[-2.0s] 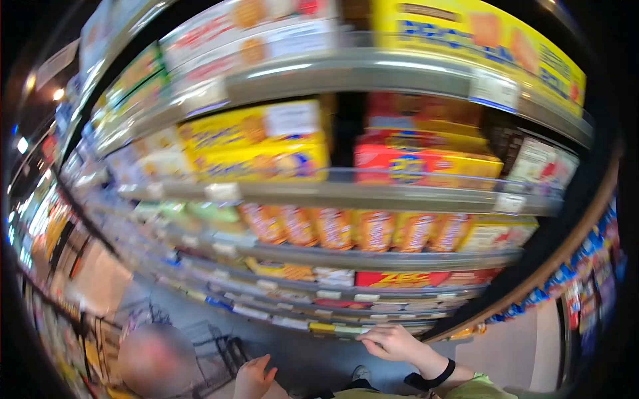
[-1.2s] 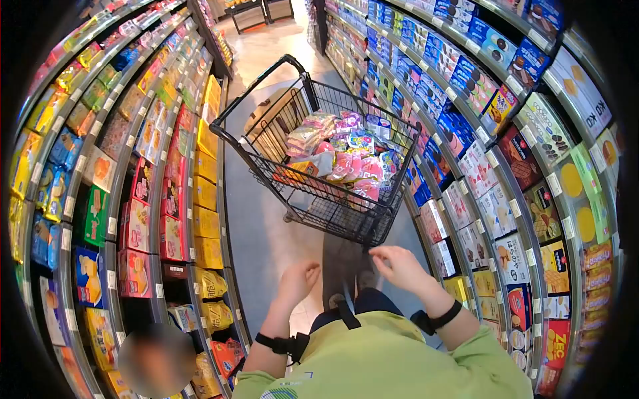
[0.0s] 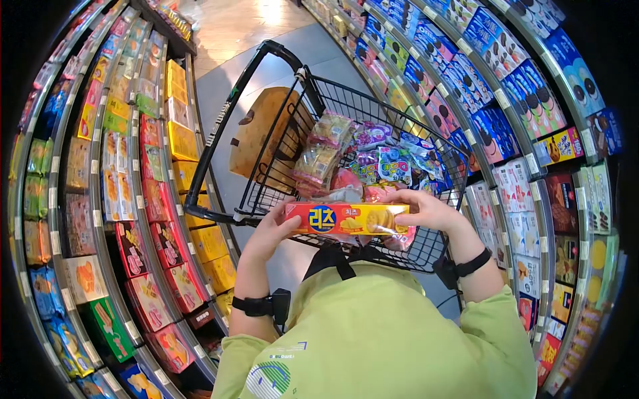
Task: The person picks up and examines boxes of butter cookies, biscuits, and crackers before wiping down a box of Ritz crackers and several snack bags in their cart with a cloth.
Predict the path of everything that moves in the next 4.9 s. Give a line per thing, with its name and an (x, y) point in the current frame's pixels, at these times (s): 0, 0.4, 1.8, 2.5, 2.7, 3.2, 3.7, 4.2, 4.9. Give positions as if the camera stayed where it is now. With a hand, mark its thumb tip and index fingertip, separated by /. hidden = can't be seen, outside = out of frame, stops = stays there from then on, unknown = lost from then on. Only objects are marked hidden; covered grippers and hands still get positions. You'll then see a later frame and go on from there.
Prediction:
red and yellow Ritz cracker box: (347, 218) (270, 209) (308, 185) (335, 184) (382, 208) (376, 214) (464, 284) (493, 299) (421, 312)
white cloth: (344, 195) (335, 206) (397, 153) (380, 183) (306, 225) (442, 219) (415, 257) (421, 303) (432, 238)
left hand: (299, 216)/(294, 203) (228, 229)/(228, 222) (254, 212)/(258, 191) (276, 194)/(301, 191) (299, 204)/(330, 209) (321, 214)/(347, 228) (398, 260)/(426, 281) (439, 298)/(454, 295) (378, 345)/(372, 300)
right hand: (393, 220)/(383, 203) (349, 204)/(343, 192) (404, 189)/(409, 159) (383, 228)/(378, 201) (319, 264)/(299, 252) (438, 262)/(447, 238) (436, 309)/(430, 303) (455, 352)/(459, 352) (457, 266)/(456, 252)

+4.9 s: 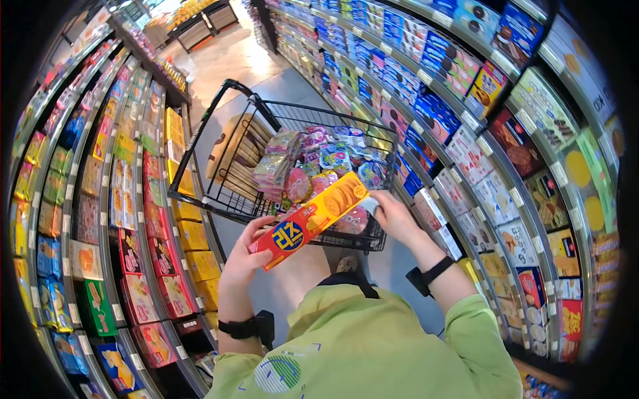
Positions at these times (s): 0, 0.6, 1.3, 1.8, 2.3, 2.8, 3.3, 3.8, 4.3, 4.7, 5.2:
red and yellow Ritz cracker box: (310, 220) (346, 188) (444, 199) (483, 273) (529, 360) (566, 358) hidden hidden hidden hidden hidden
left hand: (272, 254)/(274, 221) (300, 199)/(309, 175) (395, 192)/(410, 157) (470, 220)/(460, 229) (528, 335)/(534, 322) (564, 341)/(574, 324) unknown
right hand: (379, 209)/(371, 193) (409, 174)/(402, 163) (473, 248)/(497, 220) (518, 307)/(502, 302) (532, 383)/(527, 376) (562, 379)/(566, 374) unknown

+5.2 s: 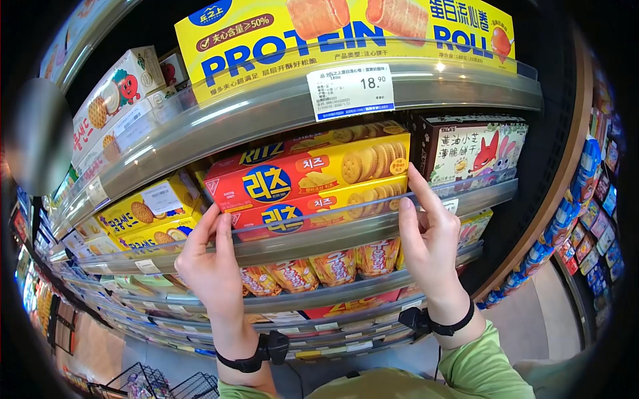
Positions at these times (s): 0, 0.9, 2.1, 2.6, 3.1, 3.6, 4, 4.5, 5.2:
black wire shopping cart: (145, 385) (145, 385) (145, 385) outside outside outside outside outside outside
left hand: (224, 217)/(214, 206) (267, 371)/(265, 368) unknown
right hand: (403, 204)/(411, 169) (349, 348)/(340, 353) outside outside outside outside outside outside outside

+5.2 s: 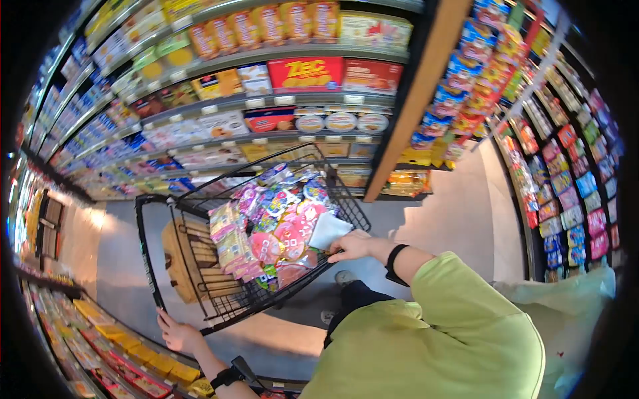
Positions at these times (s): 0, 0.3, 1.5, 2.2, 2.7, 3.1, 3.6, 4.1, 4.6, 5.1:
white cloth: (329, 231) (329, 231) (329, 231) (427, 216) (437, 171) (455, 178) (455, 185) (458, 166) (460, 176) (460, 176)
black wire shopping cart: (258, 234) (308, 229) (395, 238) (396, 229) stops
blue and purple snack bag: (280, 202) (280, 202) (280, 202) (280, 202) (280, 202) (280, 202) (376, 203) (412, 200) (458, 209) (449, 204)
left hand: (175, 328)/(156, 308) (211, 335)/(188, 316) (343, 361)/(327, 362) (422, 293)/(411, 295) (401, 237)/(391, 230) (392, 228)/(386, 226) (371, 208)/(361, 218) (418, 210)/(402, 200) (457, 204)/(444, 189) (442, 195)/(439, 184)
right hand: (331, 260)/(335, 254) (375, 257)/(375, 250) (443, 238)/(439, 235) (426, 207)/(421, 209) (444, 172)/(440, 166) (462, 177)/(456, 170) (462, 184)/(455, 177) (465, 171)/(458, 158) (467, 199)/(462, 183) (470, 199)/(462, 184)

